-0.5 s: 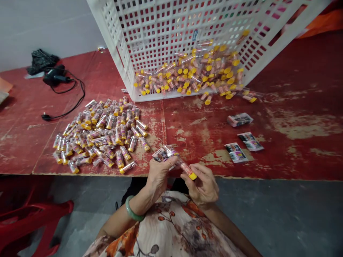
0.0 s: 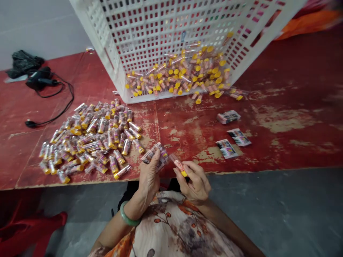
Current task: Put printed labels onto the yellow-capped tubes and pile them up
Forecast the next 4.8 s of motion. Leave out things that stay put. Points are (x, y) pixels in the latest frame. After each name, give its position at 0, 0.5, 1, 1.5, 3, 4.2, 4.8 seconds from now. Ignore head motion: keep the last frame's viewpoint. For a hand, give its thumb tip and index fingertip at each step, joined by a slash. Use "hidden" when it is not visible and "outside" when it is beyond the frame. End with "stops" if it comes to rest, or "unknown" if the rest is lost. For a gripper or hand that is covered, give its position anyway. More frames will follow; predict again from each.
yellow-capped tube: (179, 166) (250, 155) (249, 140) (223, 151) (203, 173) (205, 169) (202, 170)
fanned bunch of printed labels: (155, 155) (162, 157) (169, 155) (171, 154) (179, 157) (177, 157) (173, 156)
small stack of printed labels: (227, 148) (227, 148) (227, 148) (218, 148) stops
left hand: (158, 150)/(157, 148) (169, 151)/(163, 149) (177, 151)/(170, 147) (178, 150)/(173, 147) (183, 149)/(180, 150) (181, 150)/(178, 152) (177, 148)/(175, 151)
right hand: (176, 172)/(181, 167) (238, 150)/(236, 147) (238, 138)/(244, 137) (215, 152)/(220, 148) (200, 177)/(206, 168) (203, 173)/(205, 163) (201, 173)/(204, 165)

